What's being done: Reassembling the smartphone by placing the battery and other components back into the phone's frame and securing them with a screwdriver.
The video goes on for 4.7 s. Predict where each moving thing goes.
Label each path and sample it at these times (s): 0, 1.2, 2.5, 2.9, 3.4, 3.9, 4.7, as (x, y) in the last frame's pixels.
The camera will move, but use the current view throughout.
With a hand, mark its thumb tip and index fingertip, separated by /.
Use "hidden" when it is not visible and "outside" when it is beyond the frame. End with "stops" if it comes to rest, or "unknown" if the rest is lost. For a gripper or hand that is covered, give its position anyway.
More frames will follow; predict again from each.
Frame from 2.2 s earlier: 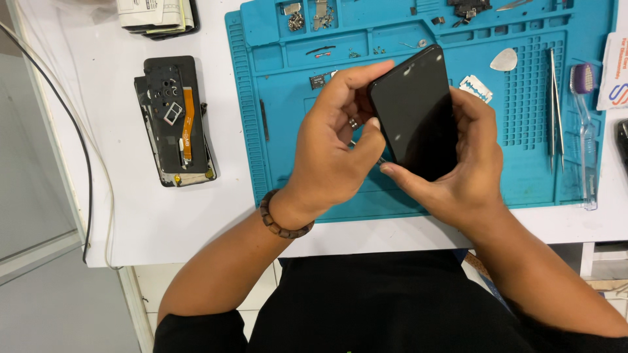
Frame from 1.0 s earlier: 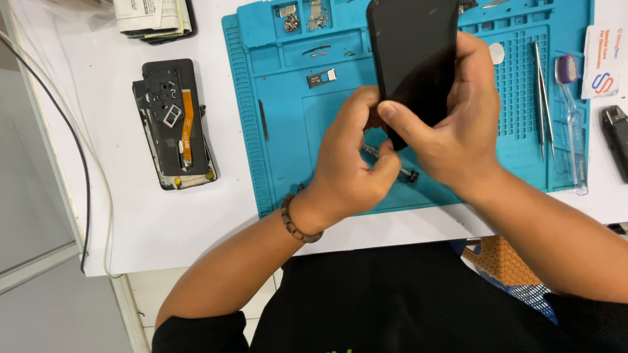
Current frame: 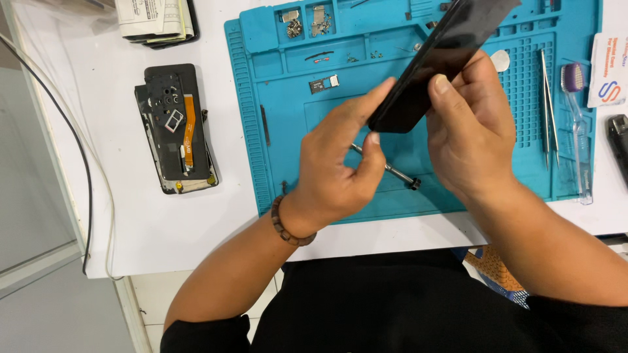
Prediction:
black smartphone body with battery: (442, 57) (428, 105) (398, 74) (405, 67) (435, 63) (450, 68) (405, 103)
left hand: (375, 138)/(389, 92) (357, 139)/(374, 133) (368, 114)/(380, 122) (382, 135)/(387, 119) (392, 155)/(405, 128) (394, 154)/(412, 114) (333, 118)/(362, 82)
right hand: (441, 88)/(433, 66) (395, 148)/(425, 61) (405, 110)/(430, 40) (385, 113)/(436, 31) (399, 92)/(447, 41) (438, 87)/(453, 64) (398, 155)/(420, 51)

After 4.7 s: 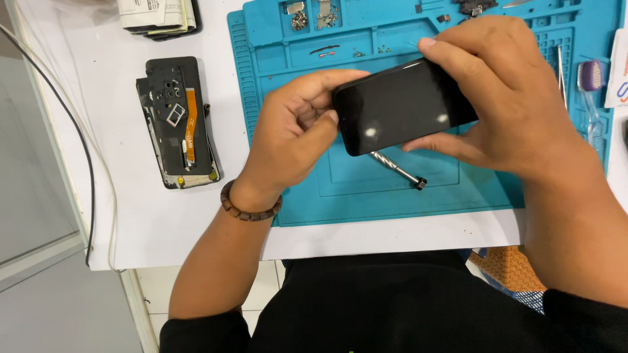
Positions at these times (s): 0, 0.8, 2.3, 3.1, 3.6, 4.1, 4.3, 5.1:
black smartphone body with battery: (412, 103) (416, 79) (399, 91) (401, 100) (394, 116) (391, 118) (388, 119) (398, 101)
black phone back cover: hidden hidden (390, 117) (377, 111) (384, 128) (385, 135) (384, 135) (369, 147)
left hand: (336, 117)/(367, 80) (348, 122)/(371, 82) (365, 107)/(329, 57) (379, 123)/(347, 67) (384, 131)/(374, 108) (383, 132)/(367, 115) (381, 134)/(367, 117) (328, 131)/(343, 124)
right hand: (403, 157)/(429, 49) (396, 139)/(449, 30) (427, 111)/(387, 98) (417, 120)/(390, 137) (406, 131)/(377, 134) (402, 132)/(375, 142) (401, 132)/(376, 145) (439, 100)/(391, 116)

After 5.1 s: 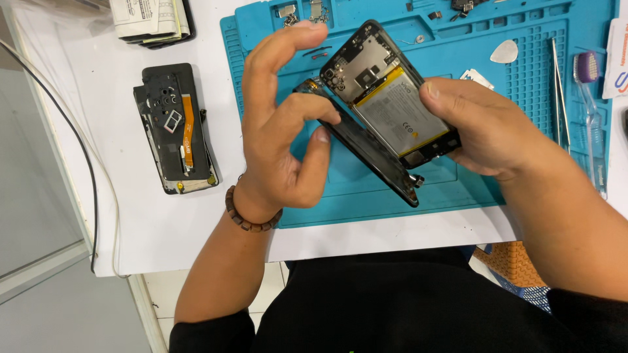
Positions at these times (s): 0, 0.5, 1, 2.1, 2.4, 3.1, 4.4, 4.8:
black smartphone body with battery: (391, 98) (407, 71) (431, 58) (440, 56) (415, 80) (433, 81) (376, 149) (376, 149)
black phone back cover: (361, 145) (342, 113) (324, 83) (326, 49) (319, 34) (320, 48) stops
silver precision screwdriver: (413, 178) (413, 178) (413, 178) (413, 178) (413, 178) (391, 172) (370, 110) (429, 81)
left hand: (318, 131)/(333, 123) (290, 109)/(317, 93) (281, 76)/(280, 40) (254, 55)/(240, 20) (255, 59)/(249, 24) (361, 163)/(372, 175) (355, 137)/(361, 118) (356, 146)/(344, 95)
right hand: (431, 96)/(385, 114) (439, 86)/(406, 70) (447, 76)/(412, 49) (458, 76)/(457, 14) (436, 87)/(431, 40) (484, 41)/(445, 43) (404, 144)/(388, 79) (478, 52)/(450, 57)

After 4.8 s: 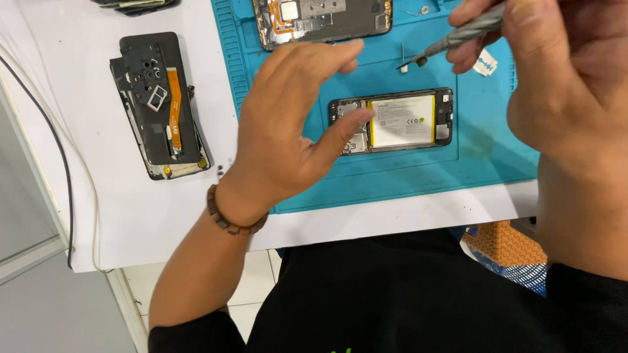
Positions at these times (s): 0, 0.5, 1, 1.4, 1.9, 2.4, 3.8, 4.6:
silver precision screwdriver: (461, 36) (420, 68) (414, 68) (395, 99) (400, 84) (405, 86) (413, 84) (470, 47)
left hand: (371, 116)/(359, 58) (351, 167)/(357, 90) (353, 166)/(353, 92) (354, 164)/(354, 93) (356, 168)/(354, 93) (359, 150)/(353, 93) (359, 137)/(355, 92) (339, 41)/(343, 38)
right hand: (510, 7)/(472, 19) (388, 84)/(422, 28) (388, 80)/(418, 30) (364, 106)/(403, 89) (368, 114)/(399, 71) (367, 114)/(404, 74) (383, 95)/(422, 70) (451, 42)/(504, 30)

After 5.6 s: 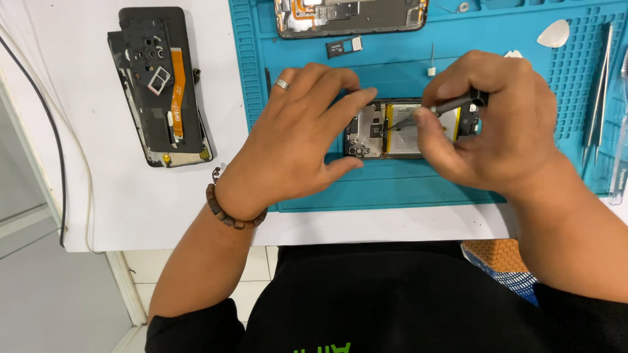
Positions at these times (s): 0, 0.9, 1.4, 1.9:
black smartphone body with battery: (409, 129) (396, 129) (404, 130) (403, 129)
silver precision screwdriver: (440, 109) (393, 137) (411, 139) (409, 139)
right hand: (423, 117)/(443, 104) (417, 148)/(410, 143) (383, 160)/(423, 132) (405, 140)/(430, 139)

